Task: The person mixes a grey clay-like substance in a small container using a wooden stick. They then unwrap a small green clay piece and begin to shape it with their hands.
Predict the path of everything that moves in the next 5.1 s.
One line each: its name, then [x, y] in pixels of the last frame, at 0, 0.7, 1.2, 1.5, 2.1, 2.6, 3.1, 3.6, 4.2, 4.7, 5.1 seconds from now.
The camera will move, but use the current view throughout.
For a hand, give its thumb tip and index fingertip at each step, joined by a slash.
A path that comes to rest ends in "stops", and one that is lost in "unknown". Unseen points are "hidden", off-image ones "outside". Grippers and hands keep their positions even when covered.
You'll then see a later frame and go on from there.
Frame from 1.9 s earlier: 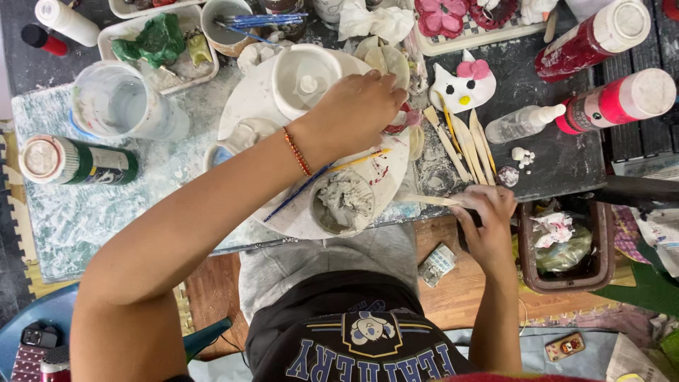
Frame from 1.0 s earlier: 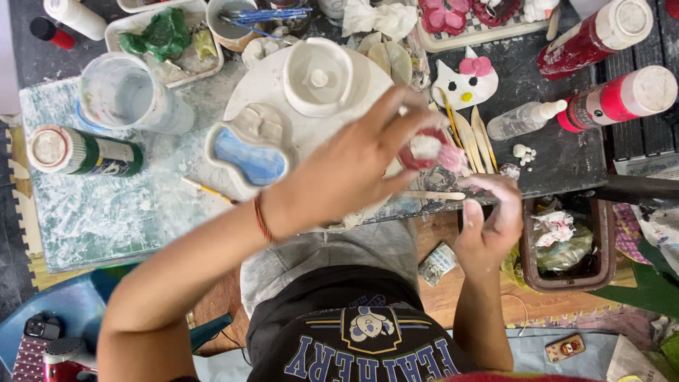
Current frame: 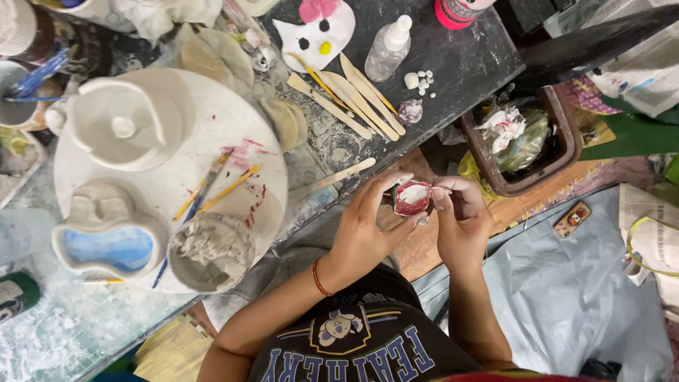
small green clay piece with red and white inside: [412, 197] [403, 183] [389, 179] [383, 184] [375, 178] [376, 180] [379, 179] [380, 177] [459, 177] [467, 175] [450, 184]
left hand: [422, 219]/[403, 176] [414, 200]/[395, 160] [397, 195]/[390, 155] [394, 198]/[386, 158] [386, 194]/[373, 150] [386, 195]/[378, 155] [388, 198]/[379, 153] [384, 198]/[373, 152] [460, 199]/[461, 154] [465, 195]/[471, 157] [443, 208]/[448, 165]
right hand: [437, 191]/[439, 185] [450, 179]/[444, 175] [401, 196]/[407, 180] [386, 192]/[393, 177] [376, 181]/[382, 171] [382, 185]/[387, 174] [384, 189]/[388, 177] [419, 182]/[422, 191] [500, 170]/[487, 168] [527, 172]/[529, 158] [457, 186]/[472, 169]

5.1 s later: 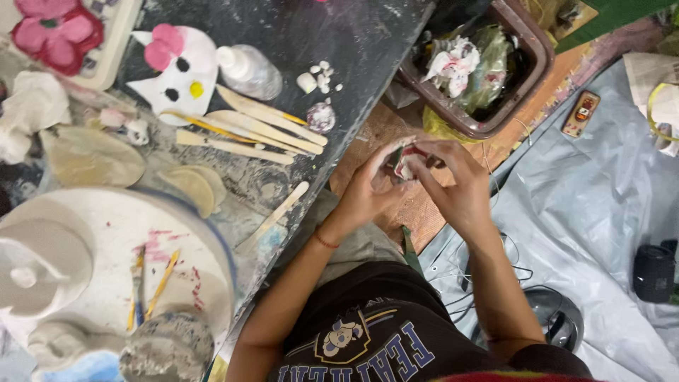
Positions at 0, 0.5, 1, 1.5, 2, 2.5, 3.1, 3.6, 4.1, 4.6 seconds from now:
small green clay piece with red and white inside: [406, 162] [375, 203] [372, 205] [370, 213] [364, 209] [362, 208] [354, 211] [341, 214] [347, 204] [346, 203]
left hand: [409, 186]/[402, 139] [381, 230]/[372, 179] [381, 233]/[377, 180] [378, 241]/[370, 187] [381, 230]/[356, 182] [369, 234]/[346, 184] [364, 232]/[336, 189] [355, 231]/[320, 206] [362, 220]/[339, 210] [363, 225]/[323, 191]
right hand: [412, 165]/[421, 143] [391, 209]/[384, 195] [389, 210]/[386, 194] [381, 203]/[390, 195] [373, 196]/[380, 190] [387, 198]/[393, 189] [371, 192]/[378, 190] [365, 197]/[364, 193] [355, 191]/[355, 192] [386, 186]/[388, 181]

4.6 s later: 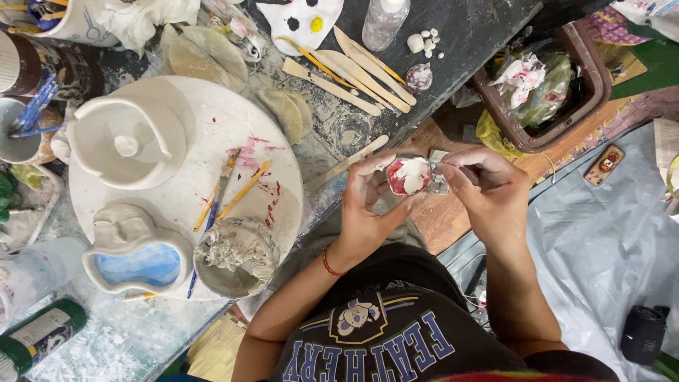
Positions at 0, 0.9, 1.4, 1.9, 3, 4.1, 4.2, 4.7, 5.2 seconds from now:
small green clay piece with red and white inside: [410, 175] [459, 185] [444, 189] [442, 196] [438, 198] [436, 195] [439, 194] [481, 151] [480, 163]
left hand: [420, 200]/[392, 158] [441, 208]/[459, 153] [433, 216]/[450, 161] [424, 219]/[443, 172] [422, 212]/[437, 171] [423, 211]/[434, 171] [424, 210]/[435, 170] [476, 180]/[480, 126] [476, 195]/[484, 137]
right hand: [446, 170]/[448, 165] [478, 185]/[492, 173] [467, 200]/[467, 181] [469, 206]/[468, 189] [454, 195]/[466, 181] [457, 186]/[467, 177] [460, 184]/[474, 175] [563, 127]/[562, 115] [491, 157]/[502, 150]

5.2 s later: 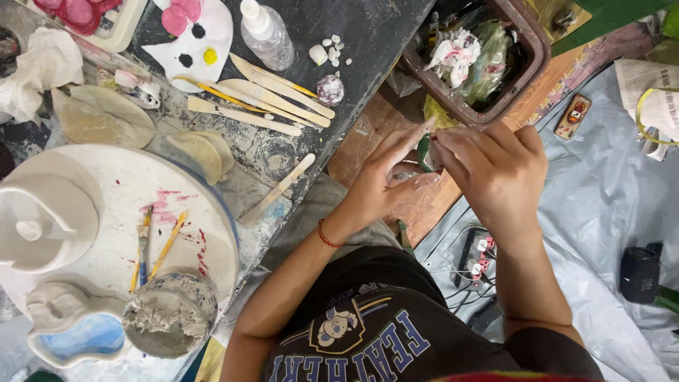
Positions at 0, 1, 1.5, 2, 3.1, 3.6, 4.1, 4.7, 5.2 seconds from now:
small green clay piece with red and white inside: [429, 153] [423, 165] [401, 179] [392, 179] [394, 175] stops
left hand: [432, 185]/[429, 124] [411, 195]/[412, 138] [376, 172]/[406, 152] [379, 179]/[409, 152] [381, 174]/[409, 148] [388, 184]/[400, 145] [378, 179]/[400, 143] [378, 174]/[401, 143] [387, 172]/[401, 143]
right hand: [437, 145]/[445, 138] [504, 113]/[516, 91] [404, 179]/[423, 163] [400, 178]/[408, 172] [399, 175]/[407, 165] [397, 171]/[400, 163] [403, 166]/[412, 159] [395, 168]/[400, 159] [399, 167]/[403, 159]

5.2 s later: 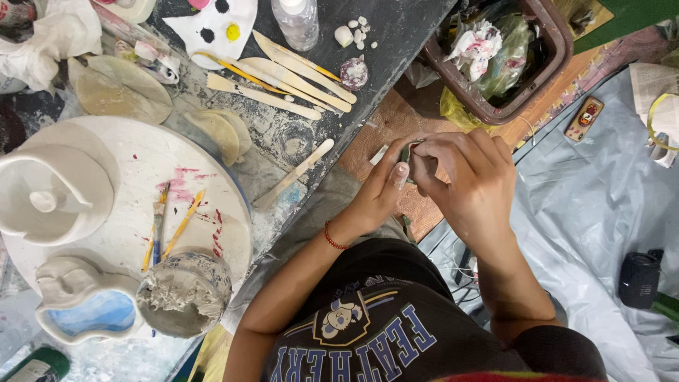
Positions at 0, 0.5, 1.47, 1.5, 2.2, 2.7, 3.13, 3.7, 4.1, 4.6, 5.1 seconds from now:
small green clay piece with red and white inside: [413, 162] [417, 165] [462, 126] [460, 129] [424, 187] [418, 200] [403, 198] [386, 198] [376, 191] [383, 197] [388, 196]
left hand: [405, 164]/[419, 135] [403, 166]/[425, 139] [462, 156]/[464, 105] [463, 161]/[464, 107] [407, 216]/[397, 169] [396, 229]/[389, 188] [394, 229]/[375, 195] [387, 232]/[363, 212] [370, 218]/[351, 194] [379, 227]/[352, 206] [384, 227]/[360, 207]
right hand: [420, 158]/[426, 150] [430, 157]/[441, 148] [508, 102]/[508, 103] [506, 111]/[503, 106] [462, 187]/[447, 186] [440, 211]/[460, 186] [417, 217]/[441, 202] [405, 202]/[417, 205] [404, 206]/[417, 192] [403, 214]/[427, 192] [411, 201]/[432, 194]

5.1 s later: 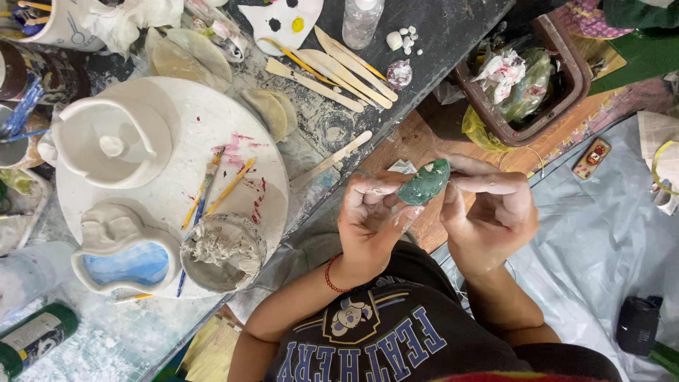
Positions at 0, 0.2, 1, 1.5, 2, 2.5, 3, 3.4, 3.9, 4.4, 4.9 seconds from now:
small green clay piece with red and white inside: [423, 181] [418, 179] [421, 237] [265, 301] [196, 297] [212, 276] [233, 256] [232, 258] [267, 317] [247, 275] [224, 272]
left hand: [414, 213]/[395, 189] [408, 208]/[389, 185] [406, 260]/[407, 234] [270, 330]/[236, 269] [211, 292]/[197, 269] [217, 286]/[193, 266] [237, 272]/[210, 248] [237, 266]/[207, 251] [253, 326]/[233, 371] [237, 307]/[197, 306] [198, 350]/[153, 353]
right hand: [446, 187]/[467, 181] [441, 191]/[463, 182] [441, 242]/[437, 225] [307, 315]/[278, 327] [210, 315]/[175, 297] [235, 271]/[208, 249] [259, 248]/[238, 228] [258, 256]/[236, 241] [288, 267]/[278, 279] [284, 252]/[279, 233] [268, 231]/[272, 220]

